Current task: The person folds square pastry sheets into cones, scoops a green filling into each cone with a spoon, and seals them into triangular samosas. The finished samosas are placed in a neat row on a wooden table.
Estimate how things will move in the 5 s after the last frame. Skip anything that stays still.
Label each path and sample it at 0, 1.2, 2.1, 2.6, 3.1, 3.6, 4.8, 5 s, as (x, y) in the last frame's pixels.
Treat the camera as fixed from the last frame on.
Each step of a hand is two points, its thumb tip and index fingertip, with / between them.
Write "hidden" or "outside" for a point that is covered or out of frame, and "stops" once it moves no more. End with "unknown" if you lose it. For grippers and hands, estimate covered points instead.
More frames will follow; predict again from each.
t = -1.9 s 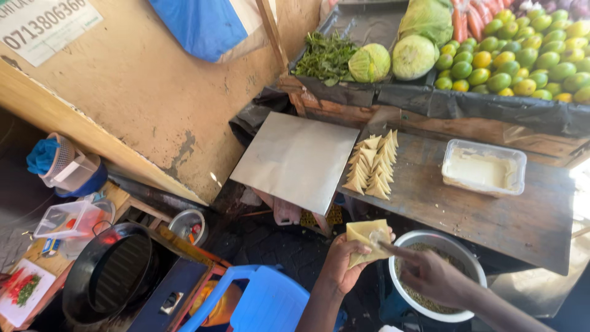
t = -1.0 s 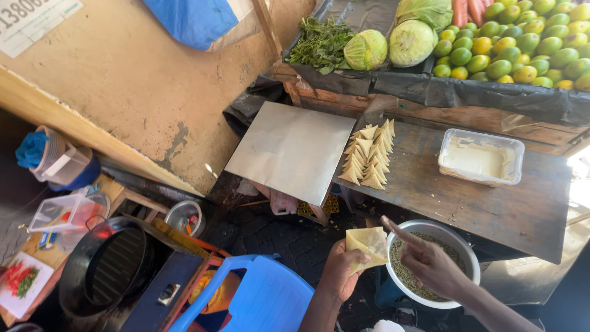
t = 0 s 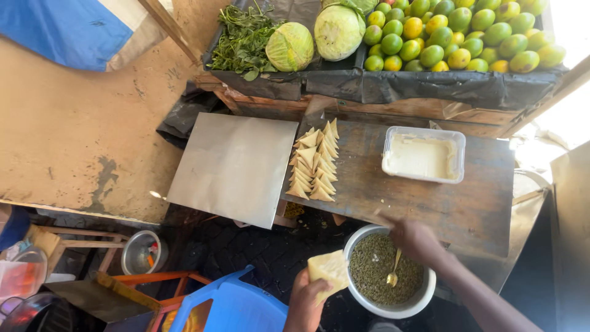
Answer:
triangular samosa pastry: (329, 272) (358, 260) (322, 296) outside (273, 331) outside (322, 300) (326, 302)
left hand: (326, 285)/(332, 265) (361, 271)/(364, 251) (324, 311)/(330, 290) outside/(301, 330) outside/(277, 318) outside/(294, 330) (331, 310)/(332, 301) (336, 306)/(333, 299)
right hand: (391, 232)/(382, 213) (375, 272)/(356, 247) (338, 302)/(339, 280) outside/(275, 326) outside/(275, 291) outside/(274, 291) (345, 302)/(345, 280) (348, 303)/(343, 282)

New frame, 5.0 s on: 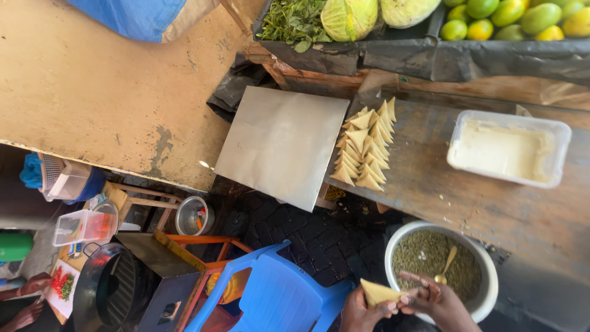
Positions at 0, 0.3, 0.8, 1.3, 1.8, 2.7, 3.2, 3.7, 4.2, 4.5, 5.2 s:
triangular samosa pastry: (379, 292) (373, 254) (357, 163) (369, 174) stops
left hand: (392, 301)/(389, 292) (383, 258)/(378, 253) (359, 166)/(352, 159) (358, 177)/(350, 165) (273, 285)/(269, 283) (278, 310)/(280, 306) (376, 280)/(377, 279) (400, 273)/(394, 273) (385, 260)/(388, 263) (359, 262)/(359, 278) (346, 249)/(344, 248)
right hand: (405, 298)/(399, 274) (398, 252)/(391, 236) (439, 264)/(428, 240) (471, 302)/(469, 280) outside (492, 323)/(496, 305) (478, 283)/(478, 266) (455, 300)/(453, 282) (461, 280)/(448, 269) (486, 296)/(474, 283) (495, 293)/(485, 285)

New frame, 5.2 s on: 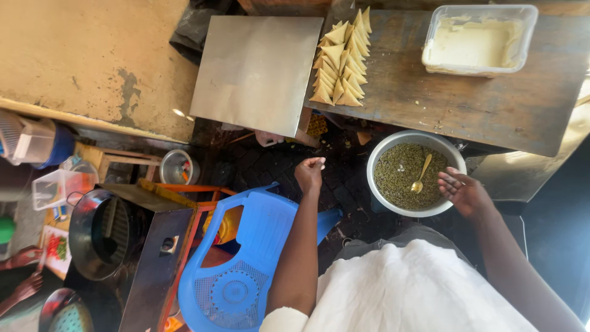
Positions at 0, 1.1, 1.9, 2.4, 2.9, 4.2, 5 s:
left hand: (322, 157)/(321, 158) (305, 180)/(303, 182) (315, 192)/(303, 185) (309, 196)/(304, 192) (287, 215)/(288, 215) (359, 175)/(361, 177) (464, 162)/(463, 160)
right hand: (453, 169)/(446, 166) (452, 170)/(445, 169) (453, 168)/(446, 168) (491, 198)/(482, 196) (497, 240)/(490, 234) (469, 168)/(477, 160) (419, 150)/(410, 154)

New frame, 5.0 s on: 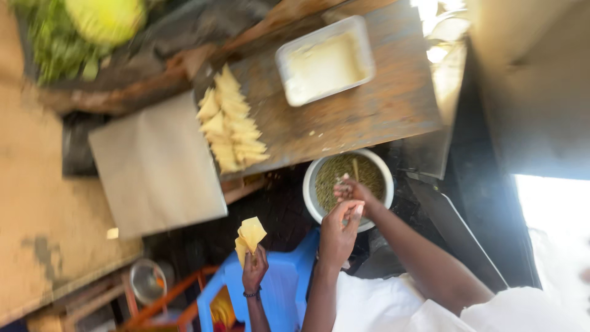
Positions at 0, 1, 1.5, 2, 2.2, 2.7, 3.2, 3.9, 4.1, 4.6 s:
samosa pastry cone: hidden hidden hidden (275, 162) (275, 159) (266, 260) (294, 279) (316, 246) (298, 235) (248, 238)
stack of folded pastry sheets: (249, 238) (298, 116) (300, 146) stops
gold spoon: (356, 171) (356, 171) (356, 171) (356, 171) (356, 171) (356, 171) (356, 171) (356, 171) (356, 171) (356, 185)
left hand: (360, 208)/(361, 202) (305, 133)/(300, 129) (299, 179)/(296, 176) (290, 237)/(290, 231) (288, 252)/(288, 247) (255, 276)/(277, 261) (299, 291)/(298, 269) (329, 248)/(324, 236) (310, 233)/(307, 232) (268, 212)/(248, 219)
right hand: (342, 176)/(338, 180) (408, 189)/(399, 185) (357, 194)/(355, 185) (285, 166)/(269, 152) (277, 163)/(261, 151) (278, 260)/(267, 247) (294, 283)/(295, 264) (312, 251)/(304, 242) (316, 227)/(308, 223) (355, 172)/(353, 169)

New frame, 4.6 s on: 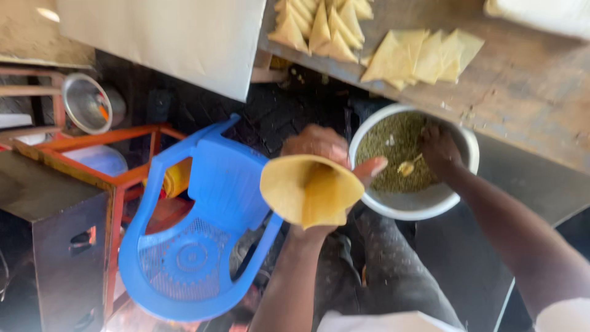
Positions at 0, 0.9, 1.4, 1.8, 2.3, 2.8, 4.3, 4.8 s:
samosa pastry cone: (311, 190) (318, 211) (344, 226) (396, 204) (465, 212) (362, 189) outside outside
gold spoon: (414, 161) (430, 156) (415, 195) (452, 199) (499, 239) (463, 163) hidden hidden
left hand: (377, 162)/(336, 155) (370, 197)/(341, 190) (366, 227)/(353, 219) (406, 223)/(396, 198) (493, 235)/(480, 203) (390, 198)/(376, 182) outside outside
right hand: (427, 146)/(424, 139) (434, 169)/(426, 158) (430, 201)/(420, 190) (487, 231)/(469, 206) (571, 307)/(550, 272) (477, 185)/(470, 164) outside outside

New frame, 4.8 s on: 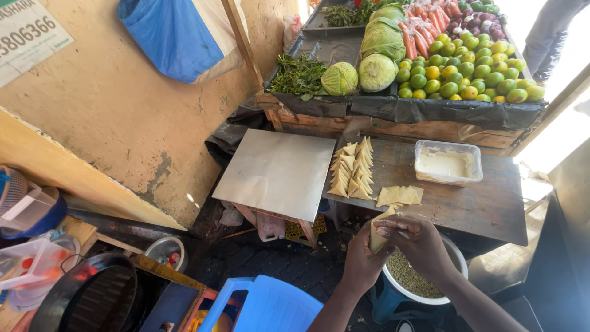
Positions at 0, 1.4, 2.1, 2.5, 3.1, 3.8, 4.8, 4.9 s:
samosa pastry cone: (380, 231) (425, 194) (373, 205) (372, 208) (388, 181) (368, 238) (366, 265) (375, 258)
left hand: (395, 245)/(388, 220) (436, 190)/(431, 187) (380, 203)/(370, 202) (380, 207)/(371, 205) (388, 183)/(386, 177) (365, 242)/(368, 228) (368, 267)/(372, 250) (373, 267)/(377, 250)
right hand: (384, 233)/(379, 225) (437, 201)/(436, 199) (412, 165)/(406, 160) (414, 171)/(417, 172) (419, 188)/(397, 176) (403, 238)/(386, 221) (399, 282)/(361, 249) (402, 272)/(369, 240)

